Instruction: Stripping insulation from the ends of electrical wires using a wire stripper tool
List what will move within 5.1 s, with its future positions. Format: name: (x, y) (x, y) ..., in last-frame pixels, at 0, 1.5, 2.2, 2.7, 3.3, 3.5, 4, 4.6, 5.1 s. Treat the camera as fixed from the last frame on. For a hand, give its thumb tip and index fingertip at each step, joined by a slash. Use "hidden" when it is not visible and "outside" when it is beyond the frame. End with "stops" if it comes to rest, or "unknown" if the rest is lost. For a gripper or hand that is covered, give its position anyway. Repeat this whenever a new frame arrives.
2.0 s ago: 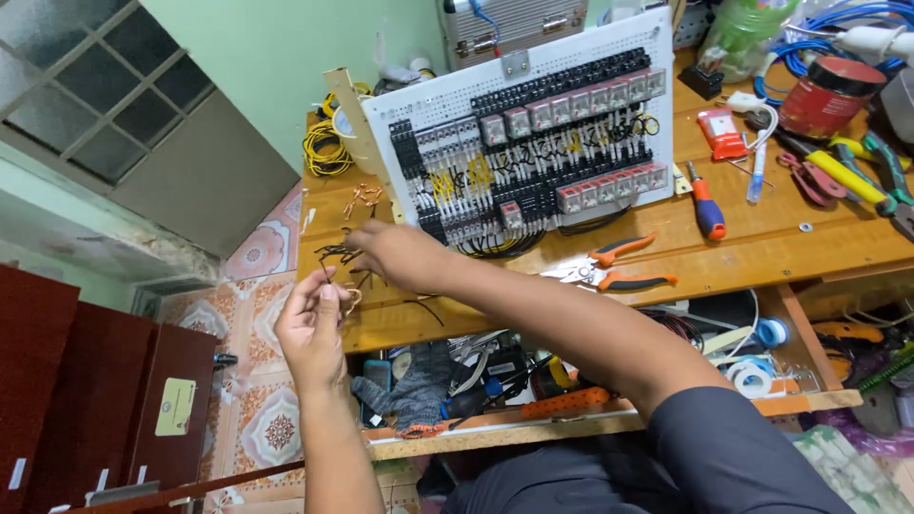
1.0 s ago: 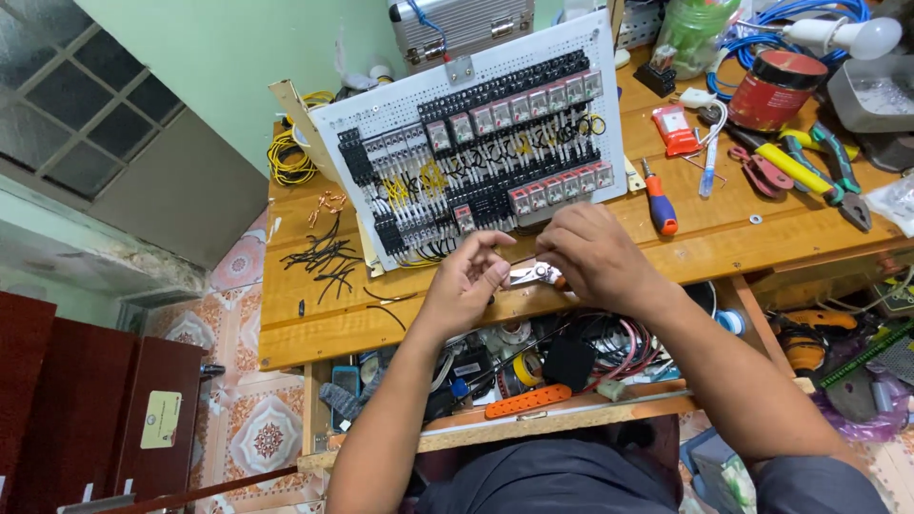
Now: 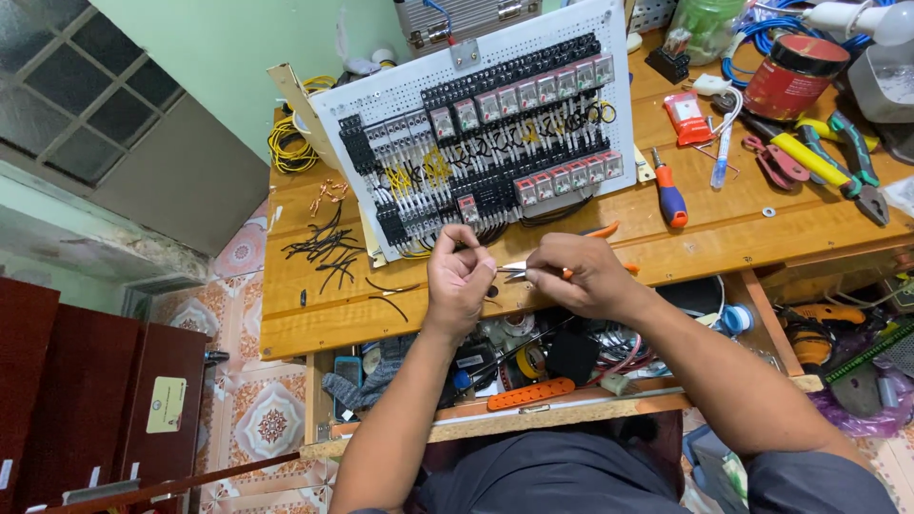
short black wire with bare copper end: (500, 267) (505, 271) (502, 278) (501, 283) (504, 275) (519, 276) (518, 276) (514, 255) (514, 261)
left hand: (494, 261)/(477, 242) (500, 263)/(470, 246) (503, 259)/(480, 242) (498, 253)/(469, 241) (504, 260)/(489, 246) (519, 274)/(518, 264) (520, 272)/(528, 265) (517, 261)/(518, 257) (520, 267)/(525, 263)
right hand: (526, 272)/(530, 278) (508, 284)/(514, 288) (509, 296)/(511, 279) (501, 294)/(505, 285) (516, 279)/(512, 261) (528, 272)/(528, 252) (519, 278)/(523, 273) (520, 254)/(518, 250) (526, 259)/(523, 258)

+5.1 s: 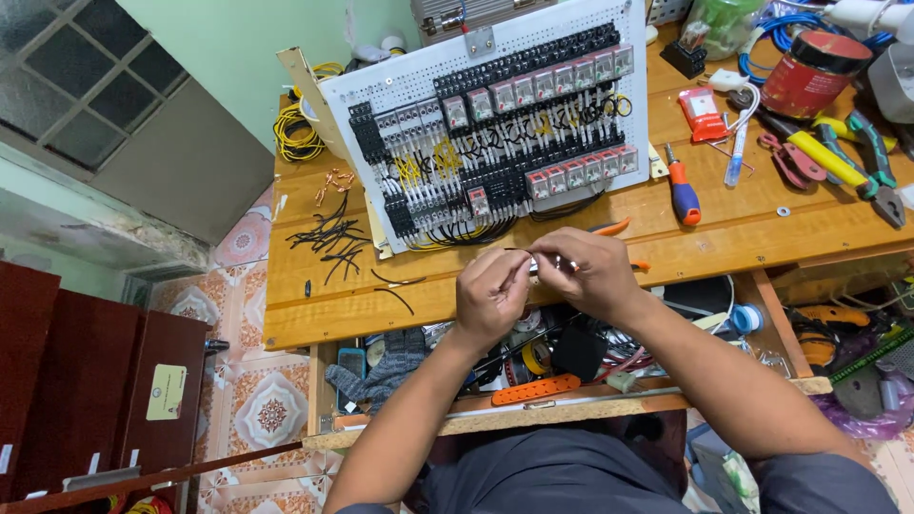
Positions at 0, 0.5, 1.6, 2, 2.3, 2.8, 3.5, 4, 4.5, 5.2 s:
left hand: (530, 260)/(535, 256) (527, 259)/(532, 256) (528, 258)/(533, 253) (526, 257)/(536, 251) (528, 264)/(540, 255) (524, 260)/(528, 248) (528, 263)/(535, 257) (530, 267)/(537, 260) (534, 271)/(543, 265) (533, 281)/(547, 279)
right hand: (535, 252)/(532, 251) (549, 241)/(546, 236) (532, 248)/(537, 246) (532, 248)/(537, 247) (536, 249)/(540, 249) (536, 249)/(534, 247) (534, 258)/(532, 250) (535, 255)/(535, 250) (539, 261)/(542, 258) (562, 231)/(560, 235)

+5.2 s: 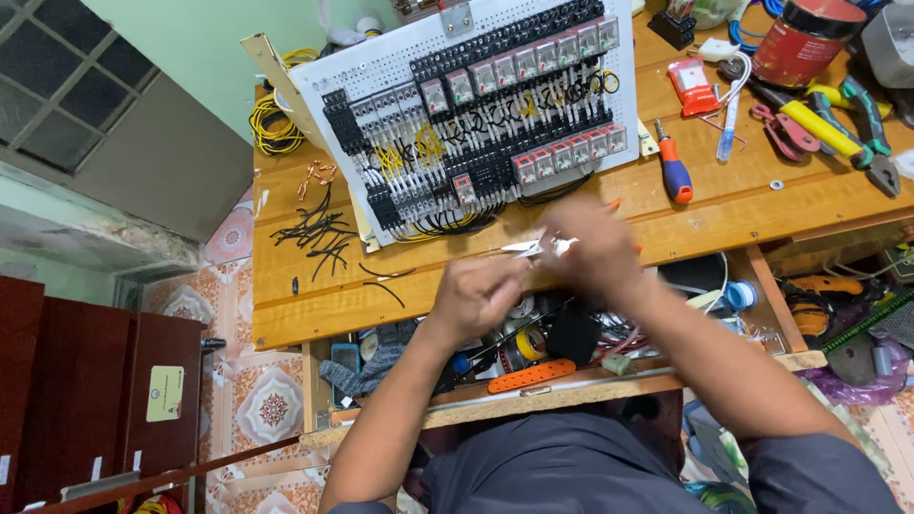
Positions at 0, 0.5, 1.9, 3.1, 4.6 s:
orange-handled wire stripper snips: (561, 244) (561, 244) (565, 231) (548, 231) (564, 218)
short black wire with bare copper end: (503, 253) (431, 232) (478, 201) (509, 207) hidden
left hand: (522, 271)/(536, 268) (431, 245)/(442, 236) (469, 234)/(475, 226) (509, 219)/(515, 219) (496, 236)/(502, 241)
right hand: (550, 218)/(549, 222) (516, 242)/(523, 244) (570, 247)/(558, 210) (540, 253)/(519, 214) (548, 243)/(532, 215)

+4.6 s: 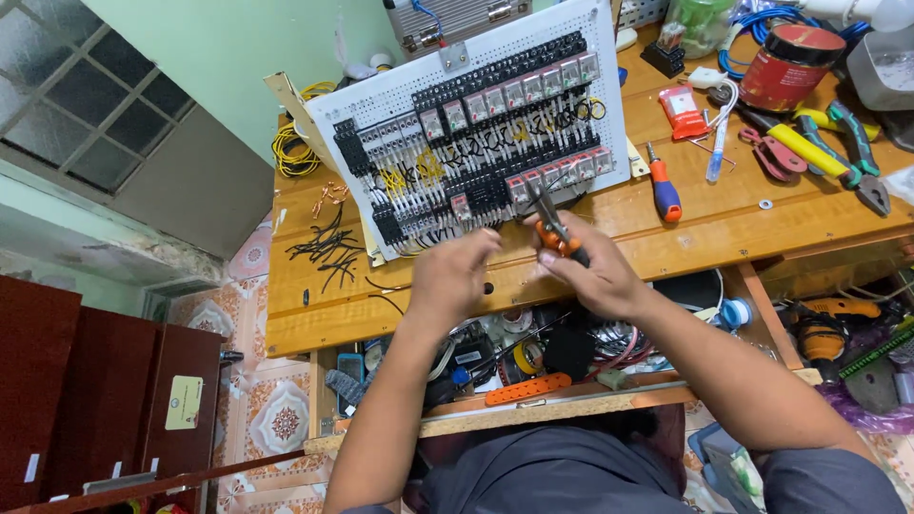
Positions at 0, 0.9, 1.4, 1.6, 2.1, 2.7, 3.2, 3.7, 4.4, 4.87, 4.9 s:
orange-handled wire stripper snips: (554, 233) (524, 275) (527, 313) (526, 339) (544, 277) (475, 302) (485, 317) (481, 309) (555, 265) (549, 227) (549, 227)
short black wire with bare copper end: hidden (501, 248) (507, 288) (509, 306) (420, 275) (468, 278) (479, 291) (470, 299) (468, 283) (467, 274) (469, 273)
left hand: (490, 249)/(498, 254) (462, 251)/(484, 288) (459, 309)/(478, 351) (463, 335)/(483, 374) (377, 268)/(405, 308) (410, 261)/(439, 302) (458, 302)/(483, 337) (451, 312)/(478, 337) (388, 248)/(400, 291) (447, 235)/(444, 273) (447, 235)/(443, 272)
right hand: (539, 256)/(525, 230) (521, 315)/(503, 276) (523, 369)/(509, 305) (516, 391)/(506, 320) (532, 298)/(523, 260) (488, 318)/(465, 276) (493, 353)/(475, 315) (486, 334)/(470, 291) (558, 289)/(559, 245) (478, 282)/(476, 266) (478, 281)/(479, 268)

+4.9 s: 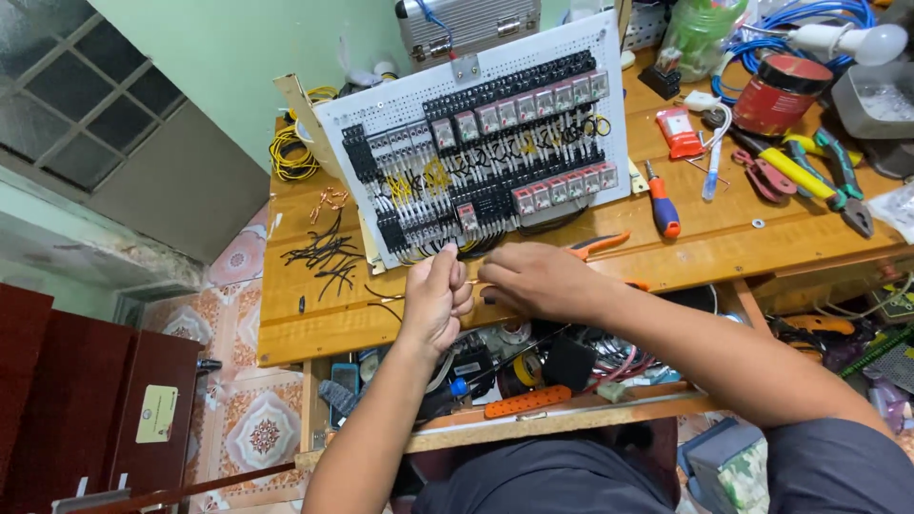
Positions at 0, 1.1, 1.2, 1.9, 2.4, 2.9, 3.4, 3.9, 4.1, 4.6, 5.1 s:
short black wire with bare copper end: (476, 283) (456, 287) (468, 295) (388, 259) (432, 248) (499, 266) (500, 270) (436, 250) (359, 249) (388, 267) (510, 265)
left hand: (453, 244)/(449, 281) (425, 242)/(440, 291) (435, 241)/(448, 290) (364, 236)/(379, 261) (374, 229)/(403, 260) (487, 255)/(499, 260) (494, 261)/(494, 260) (442, 242)/(448, 243) (381, 239)/(384, 241) (421, 260)/(422, 264) (499, 263)/(501, 260)
right hand: (485, 291)/(486, 278) (479, 306)/(497, 318) (481, 314)/(500, 325) (487, 353)/(514, 366) (514, 265)/(525, 260) (512, 272)/(521, 266) (510, 280)/(518, 273) (513, 279)/(520, 273) (518, 276)/(522, 269) (513, 268)/(518, 266) (518, 268)/(515, 271)

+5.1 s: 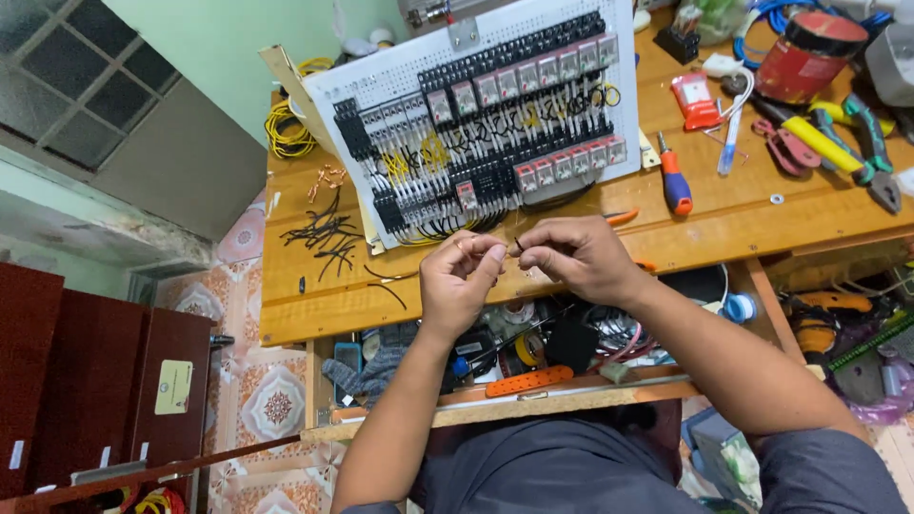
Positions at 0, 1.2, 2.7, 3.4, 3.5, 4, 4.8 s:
short black wire with bare copper end: (511, 248) (505, 249) (504, 249) (494, 255) (489, 257) (502, 255) hidden
left hand: (499, 246)/(502, 242) (499, 250)/(501, 245) (501, 248)/(501, 247) (476, 242)/(483, 242) (467, 240)/(474, 239) (485, 257)/(490, 253) (511, 255)/(510, 263)
right hand: (519, 252)/(516, 255) (516, 264)/(516, 213) (510, 262)/(512, 215) (514, 258)/(511, 215) (517, 256)/(514, 212) (529, 233)/(527, 205) (316, 212)/(326, 217)

